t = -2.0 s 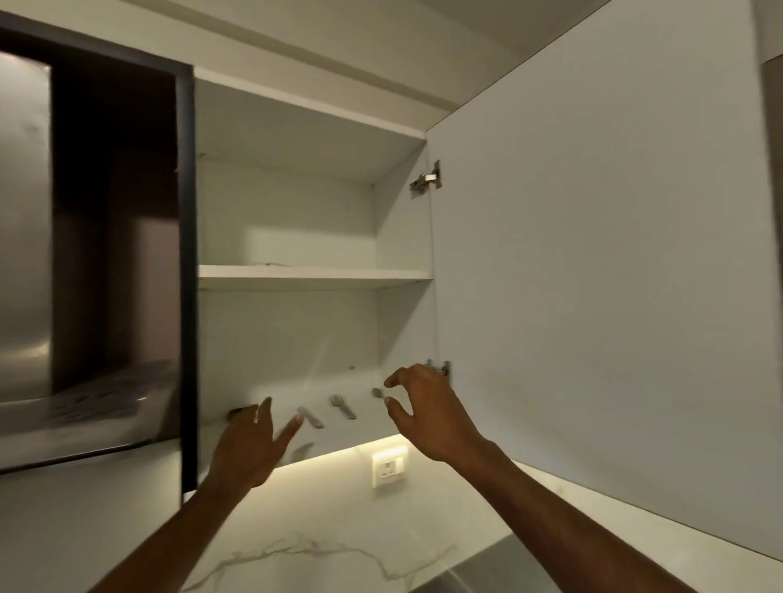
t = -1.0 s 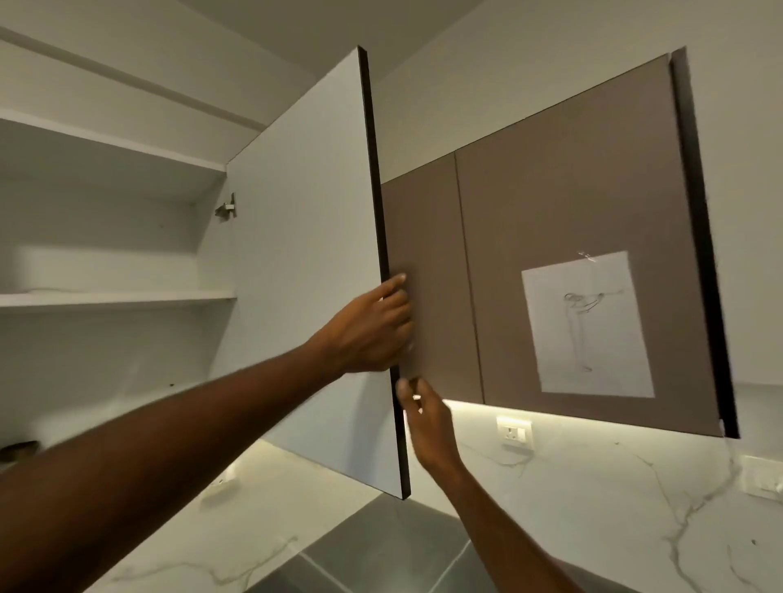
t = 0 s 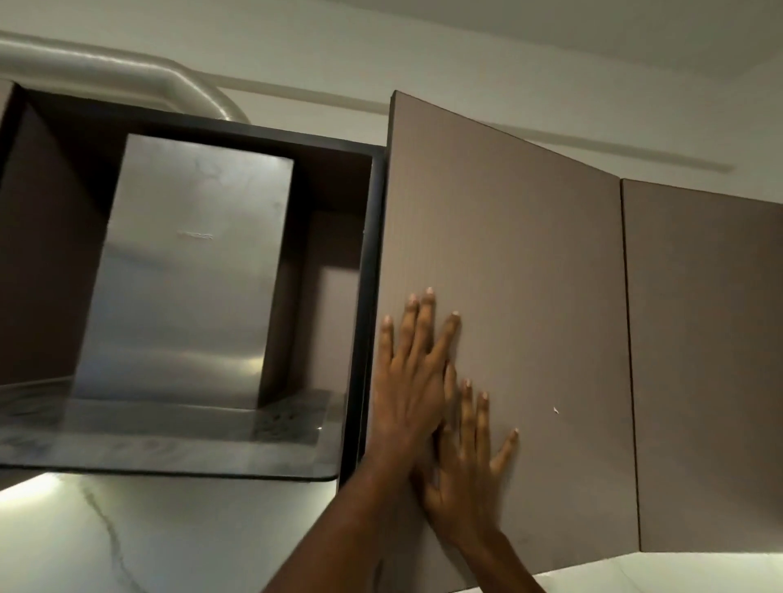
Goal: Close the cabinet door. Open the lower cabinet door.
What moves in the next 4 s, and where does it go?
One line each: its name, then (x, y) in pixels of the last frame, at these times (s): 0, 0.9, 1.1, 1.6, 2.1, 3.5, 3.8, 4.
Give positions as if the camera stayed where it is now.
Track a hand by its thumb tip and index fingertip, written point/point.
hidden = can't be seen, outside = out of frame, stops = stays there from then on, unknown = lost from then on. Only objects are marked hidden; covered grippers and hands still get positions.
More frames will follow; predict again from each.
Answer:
tall brown cabinet door, white inside, no handle: (508, 355) (479, 351) (483, 348) (490, 340) (490, 340) hidden hidden hidden
left hand: (455, 361)/(450, 308) (411, 359)/(379, 322) (412, 369)/(384, 330) (584, 517)/(564, 434) outside unknown
right hand: (409, 447)/(449, 394) (404, 435)/(419, 392) (421, 448)/(427, 400) outside/(648, 511) unknown

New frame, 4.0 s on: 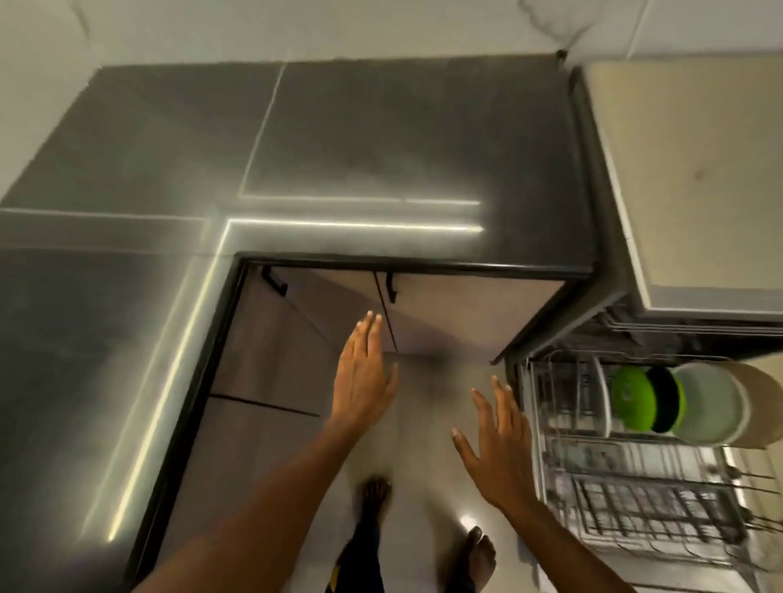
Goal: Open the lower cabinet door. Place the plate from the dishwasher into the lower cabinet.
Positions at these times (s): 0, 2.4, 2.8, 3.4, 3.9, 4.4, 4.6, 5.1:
brown cabinet door with black handle: (462, 314) (537, 334) (530, 331) (508, 392) stops
white plate: (602, 396) (602, 396) (602, 396) (602, 396) (607, 394) (618, 413) (668, 451) (568, 573)
white plate: (710, 403) (710, 403) (710, 403) (710, 403) (709, 400) (728, 434) (764, 461) outside
right hand: (454, 429)/(471, 391) (587, 407)/(618, 373) (569, 413)/(610, 375) (729, 459)/(721, 449) (715, 402)/(718, 403) (739, 447)/(734, 440) (773, 484)/(772, 464) outside

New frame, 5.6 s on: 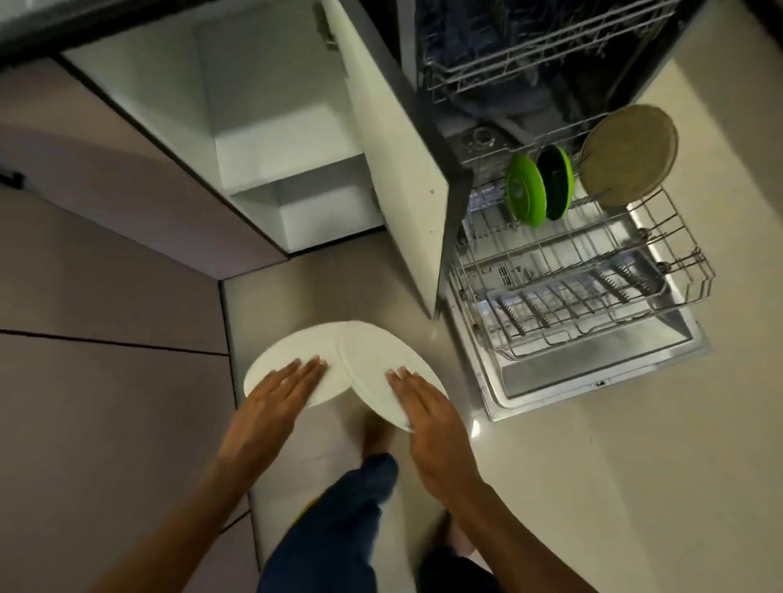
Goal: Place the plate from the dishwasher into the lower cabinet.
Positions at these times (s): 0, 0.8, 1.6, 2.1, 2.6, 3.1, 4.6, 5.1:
white plate: (306, 364) (220, 107) (256, 133) (242, 97) (237, 90) (237, 76) (309, 238) hidden
white plate: (389, 373) (237, 86) (283, 108) (279, 103) (279, 86) (276, 76) (313, 112) (313, 112)
left hand: (287, 403)/(316, 362) (217, 147)/(213, 103) (275, 146)/(259, 127) (267, 111)/(242, 104) (265, 109)/(252, 105) (267, 91)/(241, 67) (417, 304)/(427, 295) (555, 286)/(574, 245)
right hand: (414, 409)/(395, 370) (284, 145)/(268, 86) (296, 144)/(289, 111) (289, 115)/(294, 88) (285, 113)/(292, 85) (283, 99)/(288, 63) unknown

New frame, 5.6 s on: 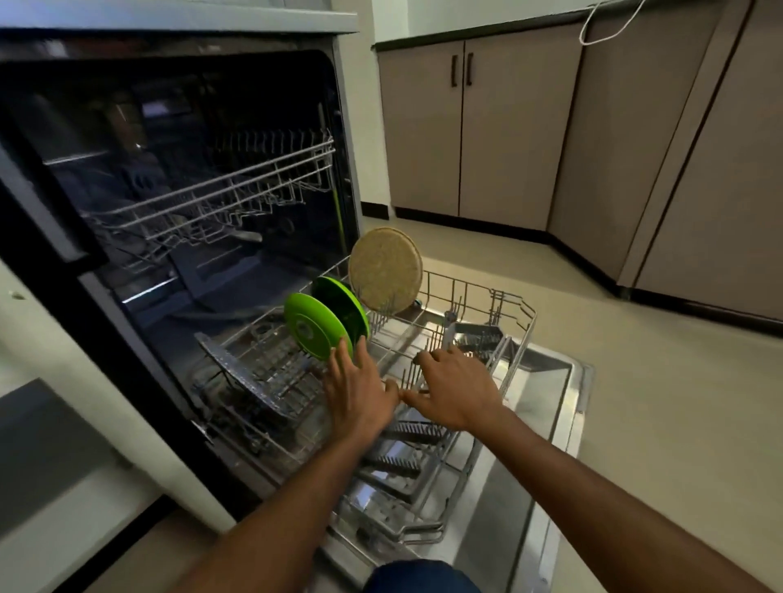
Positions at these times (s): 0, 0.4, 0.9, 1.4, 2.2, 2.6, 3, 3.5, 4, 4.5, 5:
dark speckled plate: (242, 374) (242, 374) (242, 374) (242, 374) (232, 280) (334, 295) (417, 358) (356, 422) outside outside outside
tan speckled plate: (385, 270) (385, 270) (385, 270) (378, 270) (398, 247) (387, 237) (437, 337) (391, 365) outside outside outside
left hand: (395, 376)/(356, 332) (391, 361)/(368, 321) (352, 311)/(293, 272) (287, 303)/(257, 273) (252, 313)/(213, 278) (359, 306)/(382, 264) (391, 356)/(403, 348) (329, 406)/(314, 396) outside outside outside
right hand: (395, 384)/(416, 365) (396, 383)/(414, 374) (382, 294)/(399, 264) (380, 267)/(400, 230) (416, 237)/(419, 230) (419, 243)/(410, 236) (439, 339)/(426, 336) (360, 374)/(371, 377) outside outside/(28, 499) outside/(16, 500)

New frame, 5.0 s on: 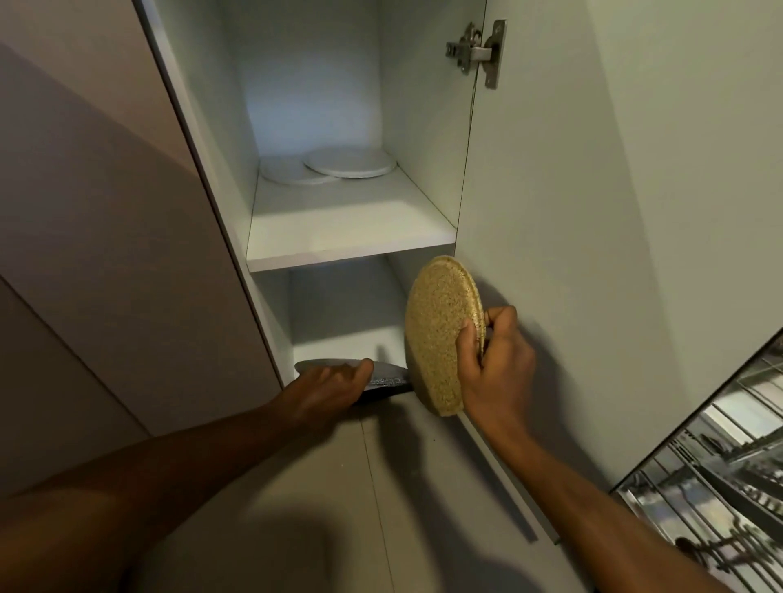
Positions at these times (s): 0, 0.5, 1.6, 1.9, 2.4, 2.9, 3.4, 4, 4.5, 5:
dark speckled plate: (355, 373) (342, 342) (324, 325) (324, 325) (317, 306) (328, 308) stops
tan speckled plate: (444, 335) (434, 378) (376, 344) (383, 346) (369, 305) stops
left hand: (334, 405)/(352, 380) (346, 347)/(360, 325) (320, 389)/(318, 358) (331, 381)/(331, 352) (344, 350)/(324, 335) (347, 370)/(332, 348) (420, 411)/(424, 365) outside outside (727, 390)/(716, 343)
right hand: (470, 319)/(481, 329) (448, 346)/(457, 350) (388, 352)/(404, 352) (367, 377)/(376, 362) (350, 345)/(362, 317) (360, 341)/(373, 318) (465, 375)/(466, 322) outside outside (735, 341)/(720, 339)

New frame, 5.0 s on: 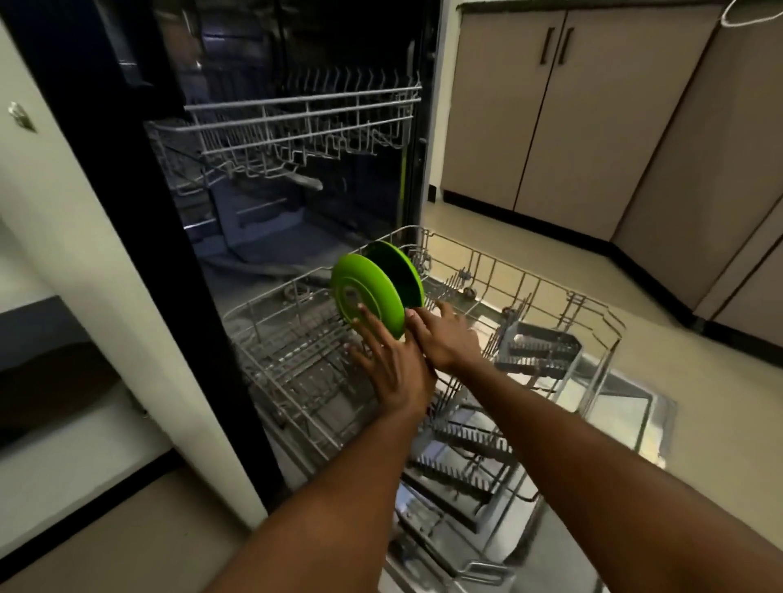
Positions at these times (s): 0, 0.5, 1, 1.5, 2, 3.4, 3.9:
bright green plate: (367, 296) (352, 275) (424, 242) hidden hidden outside outside
bright green plate: (396, 276) (409, 263) (485, 280) (682, 506) hidden outside outside
left hand: (422, 356)/(406, 315) (395, 312)/(371, 280) (412, 287)/(428, 226) (488, 559)/(520, 368) outside outside outside
right hand: (409, 311)/(409, 310) (422, 287)/(424, 256) (500, 282)/(509, 204) (602, 414)/(549, 365) outside outside outside

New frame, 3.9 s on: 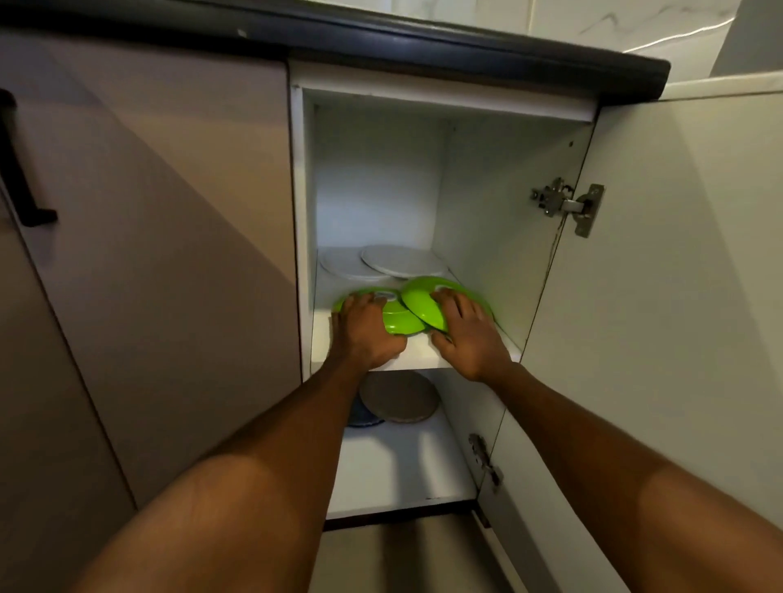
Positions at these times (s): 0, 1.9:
bright green plate: (382, 312) (391, 279)
bright green plate: (445, 304) (513, 281)
left hand: (404, 336)/(389, 305) (508, 243)/(502, 179)
right hand: (430, 334)/(438, 304) (501, 323)/(524, 249)

